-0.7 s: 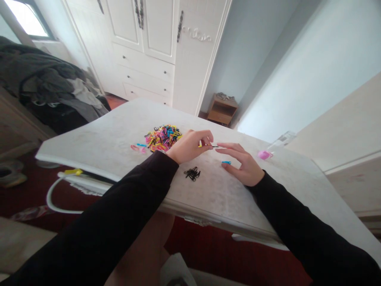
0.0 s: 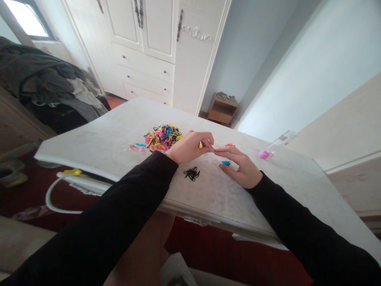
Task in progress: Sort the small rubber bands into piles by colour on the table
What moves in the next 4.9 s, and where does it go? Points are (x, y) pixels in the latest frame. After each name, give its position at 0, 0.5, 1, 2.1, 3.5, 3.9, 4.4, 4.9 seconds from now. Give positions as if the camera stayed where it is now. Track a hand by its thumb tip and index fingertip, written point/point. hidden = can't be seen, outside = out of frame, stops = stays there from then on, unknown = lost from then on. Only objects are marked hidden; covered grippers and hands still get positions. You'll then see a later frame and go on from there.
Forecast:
black rubber band: (214, 150) (197, 171) hidden hidden hidden hidden hidden hidden
left hand: (213, 150)/(211, 149) (211, 141)/(212, 143) (206, 141)/(207, 143) (203, 148)/(206, 153) (162, 140)/(167, 138) (160, 132)/(164, 129) (159, 136)/(164, 134) (160, 138)/(165, 135)
right hand: (219, 164)/(211, 153) (210, 195)/(196, 177) (213, 181)/(204, 171) (213, 181)/(207, 179) (217, 176)/(213, 177) (217, 176)/(212, 178) stops

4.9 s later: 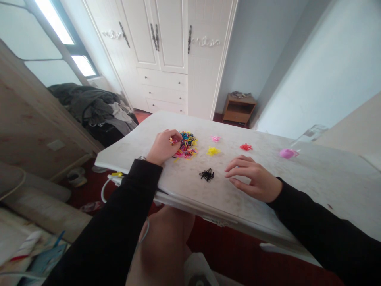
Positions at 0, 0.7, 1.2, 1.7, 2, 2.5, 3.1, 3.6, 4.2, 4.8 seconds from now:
black rubber band: hidden hidden hidden (185, 134) (219, 132) (232, 139) (232, 141) (230, 145) (228, 145) (227, 137)
red rubber band: hidden hidden hidden hidden hidden (229, 143) (228, 144) (229, 147) (229, 148) (249, 144)
left hand: (178, 144)/(182, 141) (182, 142)/(184, 141) (180, 138)/(182, 137) (186, 138)/(185, 137) (219, 139)/(217, 137) (231, 146)/(228, 143) (230, 149)/(229, 144) (230, 149)/(228, 145) (230, 149)/(225, 144) (231, 144)/(224, 141)
right hand: (231, 179)/(227, 181) (231, 180)/(227, 182) (231, 180)/(227, 182) (230, 179)/(225, 178) (233, 169)/(226, 157) (234, 165)/(227, 148) (233, 165)/(227, 148) (235, 164)/(228, 149) (235, 163)/(228, 152) (252, 146)/(249, 145)

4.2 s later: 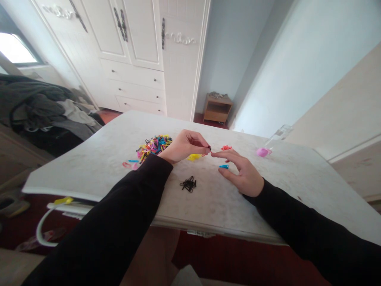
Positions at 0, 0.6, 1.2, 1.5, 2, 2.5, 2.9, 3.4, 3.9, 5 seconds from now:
black rubber band: (210, 149) (208, 141) (209, 142) (209, 142) (210, 145) (210, 143) (208, 141) (208, 146) (211, 151) (194, 182)
red rubber band: (211, 153) (230, 146) hidden hidden hidden hidden hidden hidden hidden hidden
red rubber band: hidden (203, 150) (204, 151) (204, 151) (207, 153) (215, 147) (230, 150) (230, 149) hidden hidden
left hand: (212, 154)/(206, 149) (212, 149)/(205, 145) (212, 150)/(206, 145) (212, 149)/(206, 146) (214, 153)/(207, 147) (212, 149)/(207, 146) (208, 144)/(205, 143) (206, 144)/(205, 148) (210, 151)/(210, 154) (207, 142)/(208, 153)
right hand: (218, 169)/(210, 158) (233, 148)/(230, 147) (234, 150)/(233, 145) (231, 153)/(229, 147) (217, 173)/(208, 156) (221, 162)/(215, 152) (233, 150)/(232, 151) (233, 149)/(231, 149) (218, 169)/(208, 157) (208, 201)/(194, 186)

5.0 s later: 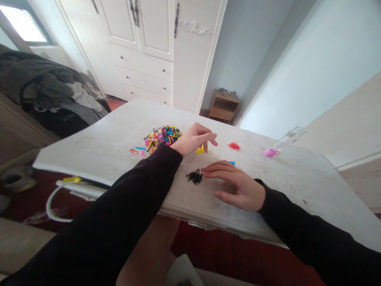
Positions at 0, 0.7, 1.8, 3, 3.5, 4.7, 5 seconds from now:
pink rubber band: hidden hidden (183, 146) (195, 143) (208, 137) hidden hidden
left hand: (217, 136)/(217, 147) (180, 139)/(187, 139) (181, 148)/(182, 149) (194, 144)/(194, 146) (202, 143)/(205, 147) (212, 152)/(211, 154) (213, 152)/(209, 153)
right hand: (214, 195)/(202, 178) (219, 183)/(211, 177) (220, 184)/(213, 181) (217, 183)/(208, 174) (218, 185)/(209, 178) (220, 173)/(210, 157) (221, 172)/(212, 156)

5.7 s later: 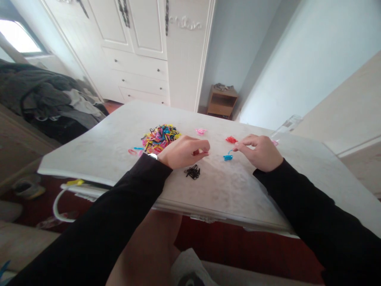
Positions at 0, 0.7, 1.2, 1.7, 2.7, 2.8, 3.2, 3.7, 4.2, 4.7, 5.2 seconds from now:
blue rubber band: (230, 152) (230, 162) (230, 163) (228, 159) hidden hidden hidden hidden hidden hidden hidden
yellow rubber band: (196, 153) (201, 148) (203, 145) hidden hidden hidden hidden hidden hidden hidden hidden
left hand: (208, 154)/(204, 155) (203, 143)/(200, 146) (203, 142)/(200, 146) (196, 132)/(199, 132) (165, 134)/(171, 134) (163, 139)/(170, 138) (174, 148)/(173, 147) (169, 142)/(171, 144) (167, 138)/(171, 139) stops
right hand: (235, 144)/(233, 150) (235, 145)/(235, 155) (229, 158)/(224, 148) (228, 162)/(225, 159) (229, 151)/(226, 153) (229, 151)/(226, 154) (227, 154)/(224, 157) (225, 157)/(223, 159) stops

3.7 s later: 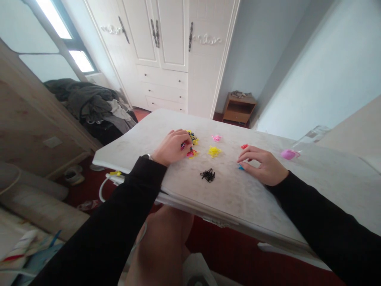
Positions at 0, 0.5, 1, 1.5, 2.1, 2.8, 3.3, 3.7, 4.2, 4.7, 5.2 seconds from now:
yellow rubber band: hidden hidden hidden hidden hidden (195, 143) (217, 150) (215, 149) hidden hidden hidden
red rubber band: hidden hidden hidden hidden hidden hidden (205, 147) (204, 146) (204, 147) (211, 152) (220, 157)
left hand: (189, 146)/(190, 148) (187, 142)/(190, 143) (185, 143)/(190, 140) (187, 143)/(189, 141) (190, 143)/(194, 146) (190, 145)/(193, 144) (212, 149)/(215, 153) (212, 150)/(213, 151) (211, 149)/(215, 147) (214, 150)/(216, 152) (219, 153)/(221, 155)
right hand: (240, 163)/(238, 165) (240, 164)/(238, 166) (240, 164)/(238, 167) (240, 166)/(237, 168) (239, 167)/(237, 170) (238, 169)/(235, 171) (237, 169)/(234, 172) (236, 170)/(233, 173) (235, 171)/(233, 174) (234, 172)/(230, 172) (231, 176)/(220, 162)

